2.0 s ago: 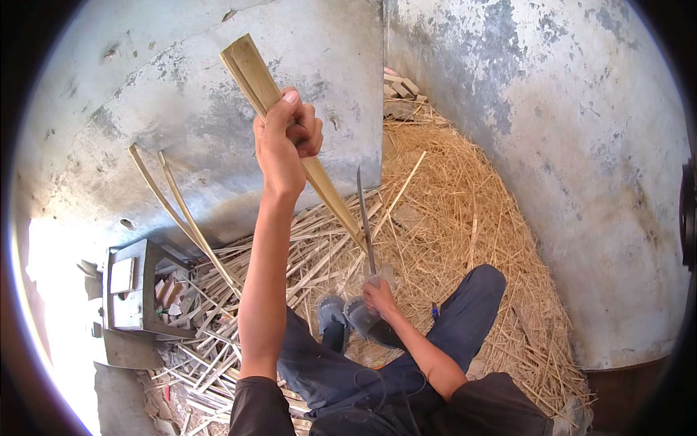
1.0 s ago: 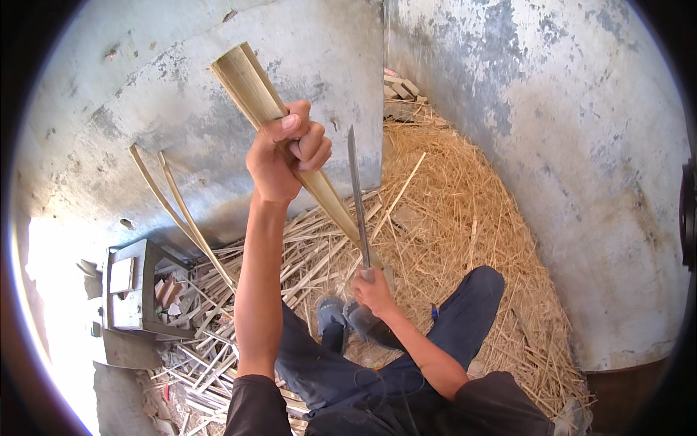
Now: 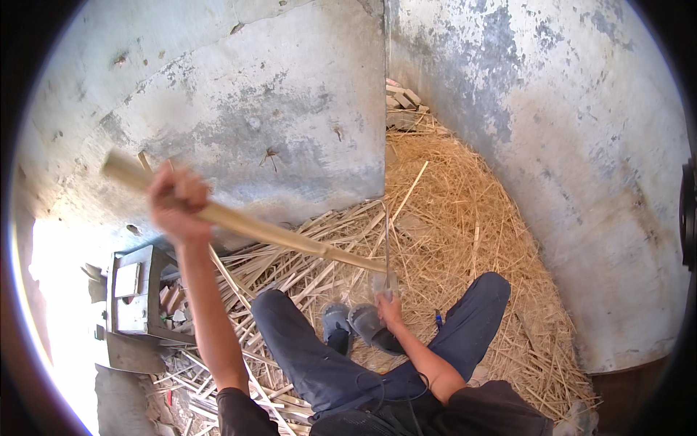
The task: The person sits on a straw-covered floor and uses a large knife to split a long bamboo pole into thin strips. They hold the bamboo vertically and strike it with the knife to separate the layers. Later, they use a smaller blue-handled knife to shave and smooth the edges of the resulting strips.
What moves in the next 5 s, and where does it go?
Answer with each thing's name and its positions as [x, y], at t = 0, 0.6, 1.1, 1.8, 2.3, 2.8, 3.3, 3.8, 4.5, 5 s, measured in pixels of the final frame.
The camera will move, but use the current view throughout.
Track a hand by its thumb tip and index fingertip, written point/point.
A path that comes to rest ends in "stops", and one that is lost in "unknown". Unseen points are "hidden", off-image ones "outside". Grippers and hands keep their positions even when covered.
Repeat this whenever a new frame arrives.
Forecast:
wide split bamboo slat: [256, 229] [294, 258] [370, 196] [438, 165] [387, 176] [389, 180] [380, 188] [366, 186] [375, 179] [383, 178]
large machete knife: [387, 256] [473, 186] [571, 170] [486, 78] [481, 99] [431, 235] [397, 250] [393, 276] [395, 240] [401, 230]
left hand: [160, 169]/[168, 187] [125, 323]/[136, 330] [184, 243]/[216, 240] [418, 199]/[404, 151] [399, 176]/[403, 158] [407, 120]/[401, 149] [383, 120]/[376, 157] [365, 121]/[359, 159] [367, 122]/[374, 136] [391, 126]/[393, 133]
right hand: [377, 293]/[377, 300] [436, 202]/[428, 219] [533, 158]/[530, 169] [442, 137]/[442, 134] [451, 146]/[435, 142] [431, 260]/[418, 275] [394, 275]/[389, 291] [388, 297]/[390, 306] [382, 283]/[387, 294] [382, 276]/[387, 284]

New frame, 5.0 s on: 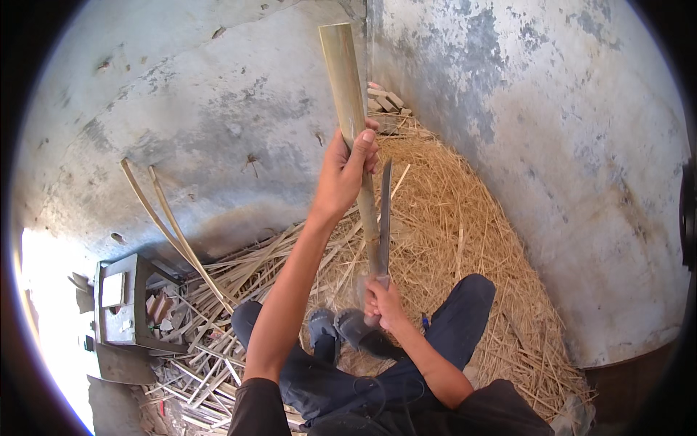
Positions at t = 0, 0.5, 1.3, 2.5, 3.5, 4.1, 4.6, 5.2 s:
wide split bamboo slat: [363, 183] [363, 188] [367, 194] [378, 195] [367, 201] [353, 199] [346, 201] [361, 199]
large machete knife: [384, 234] [392, 238] [395, 243] [437, 208] [417, 206] [392, 236] [423, 217] [457, 214]
left hand: [371, 131]/[373, 137] [360, 126]/[365, 143] [373, 140]/[372, 155] [381, 75]/[374, 119] [362, 76]/[358, 118] [331, 80]/[329, 122] [313, 83]/[315, 127] [344, 82]/[341, 122]
right hand: [366, 281]/[372, 289] [372, 284]/[379, 287] [379, 292]/[387, 294] [397, 263]/[405, 268] [384, 273]/[392, 274] [377, 289]/[384, 285] [396, 278]/[408, 277] [395, 282]/[406, 280]

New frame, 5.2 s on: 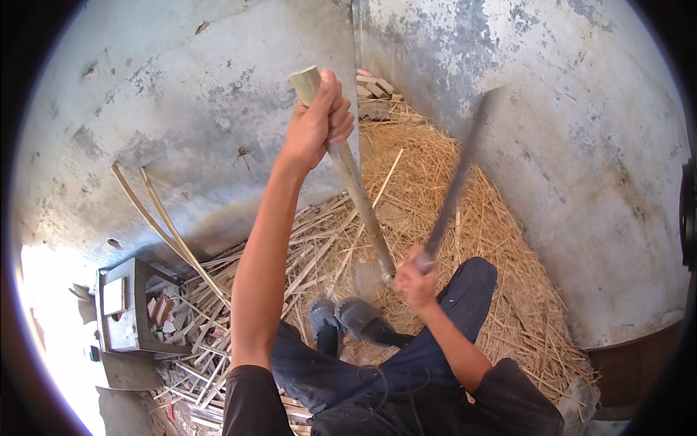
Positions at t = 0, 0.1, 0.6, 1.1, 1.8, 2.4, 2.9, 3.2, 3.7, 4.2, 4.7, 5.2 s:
wide split bamboo slat: [353, 185] [357, 187] [378, 186] [376, 187] [301, 272] [293, 275] [327, 214] [362, 197] [385, 189] [374, 218] [378, 218] [365, 241]
large machete knife: [452, 196] [389, 241] [394, 234] [389, 209] [374, 215] [338, 198] [349, 136] [341, 162] [342, 167] [370, 168] [321, 257] [411, 161]
left hand: [329, 67]/[328, 108] [333, 65]/[331, 107] [372, 63]/[365, 106] [363, 72]/[360, 113] [115, 309]/[172, 314] outside/[146, 434] [175, 362]/[191, 344] [300, 384]/[295, 391] [335, 307]/[331, 316] [340, 327]/[330, 335] [344, 325]/[335, 332] [329, 346]/[320, 354]
right hand: [393, 268]/[404, 266] [383, 290]/[391, 285] [387, 285]/[394, 282] [378, 276]/[384, 275] [386, 270]/[387, 267] [391, 245]/[392, 240] [400, 205]/[403, 189] [421, 210]/[420, 200] [422, 210]/[419, 201] [434, 196]/[429, 182] [395, 256]/[388, 243] [426, 214]/[430, 214]

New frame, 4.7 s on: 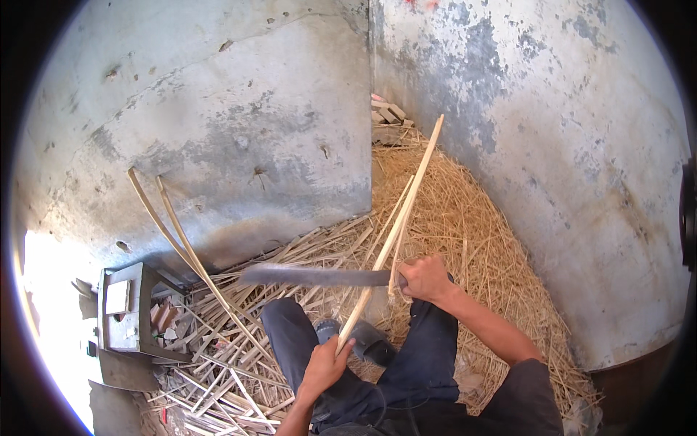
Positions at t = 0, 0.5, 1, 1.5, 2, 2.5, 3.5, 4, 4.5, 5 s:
wide split bamboo slat: [390, 242] [376, 263] [380, 274] [318, 277] [345, 260] [358, 261] [370, 231] [369, 246] [372, 256] [369, 253]
large machete knife: [332, 277] [423, 187] [433, 179] [450, 249] [458, 297] [459, 294] [319, 288] [326, 267] [382, 192] [319, 281]
left hand: [351, 343]/[342, 349] [334, 362]/[325, 370] [328, 376]/[318, 381] [293, 374]/[284, 380] [323, 344]/[309, 351] [336, 337]/[322, 344] [364, 315]/[343, 320] [359, 320]/[337, 326] [354, 340]/[343, 348] [356, 325]/[353, 340]
right hand: [404, 279]/[398, 266] [436, 240]/[440, 240] [463, 216]/[463, 209] [488, 244]/[492, 253] [452, 329]/[461, 325] [451, 311]/[450, 322] [378, 310]/[397, 291] [386, 286]/[401, 275] [408, 241]/[417, 243] [369, 312]/[383, 296]

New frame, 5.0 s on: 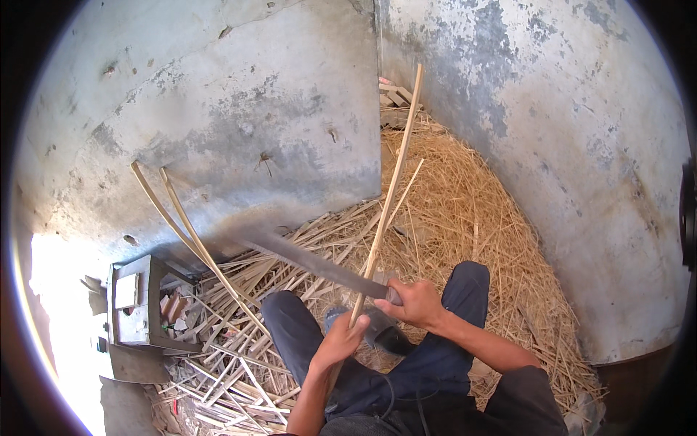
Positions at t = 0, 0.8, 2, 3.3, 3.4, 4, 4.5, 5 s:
wide split bamboo slat: [378, 240] [385, 240] [405, 252] [371, 257] [372, 259] [298, 278] [342, 202] [386, 173]
large machete knife: [327, 269] [335, 265] [485, 173] [464, 217] [460, 224] [444, 248] [429, 249] [423, 262]
left hand: [364, 314]/[361, 329] [364, 315]/[361, 339] [320, 344]/[348, 377] [349, 333]/[331, 298] [334, 311]/[311, 281] [309, 282]/[290, 273] [379, 245]/[369, 226] [418, 163]/[406, 152]
right hand: [377, 301]/[392, 284] [392, 283]/[405, 267] [475, 203]/[455, 198] [453, 206]/[449, 220] [449, 209]/[445, 222] [426, 248]/[415, 254] [416, 276]/[406, 286] [411, 291]/[405, 302]

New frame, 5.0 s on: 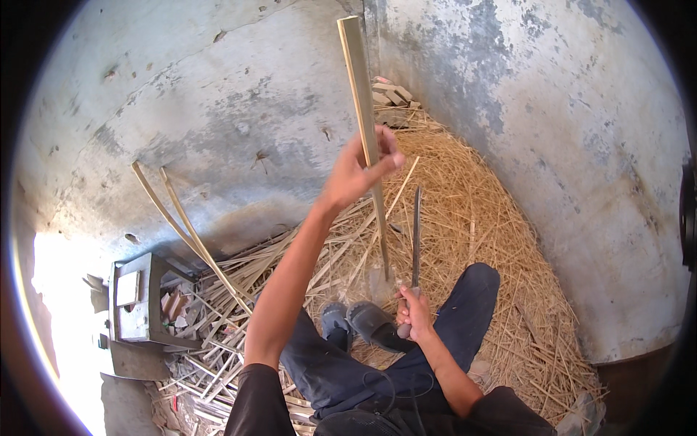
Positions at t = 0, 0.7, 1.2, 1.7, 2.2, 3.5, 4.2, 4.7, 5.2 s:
wide split bamboo slat: [374, 169] [385, 161] [386, 157] [385, 174] [365, 176] [339, 180] [251, 267] [222, 299] [295, 293]
large machete knife: [416, 258] [415, 244] [419, 225] [397, 237] [392, 244] [369, 221] [439, 233] [425, 256] [434, 236]
left hand: [404, 158]/[393, 148] [393, 68]/[391, 87] [396, 65]/[392, 95] [384, 89]/[384, 128] [347, 92]/[356, 130] [304, 114]/[319, 150] unknown
right hand: [405, 287]/[398, 298] [407, 280]/[401, 295] [422, 257]/[402, 279] [409, 248]/[392, 271] [404, 251]/[391, 275] [376, 254]/[372, 279] [433, 234]/[426, 251] [432, 264]/[438, 264] [471, 254]/[472, 262]

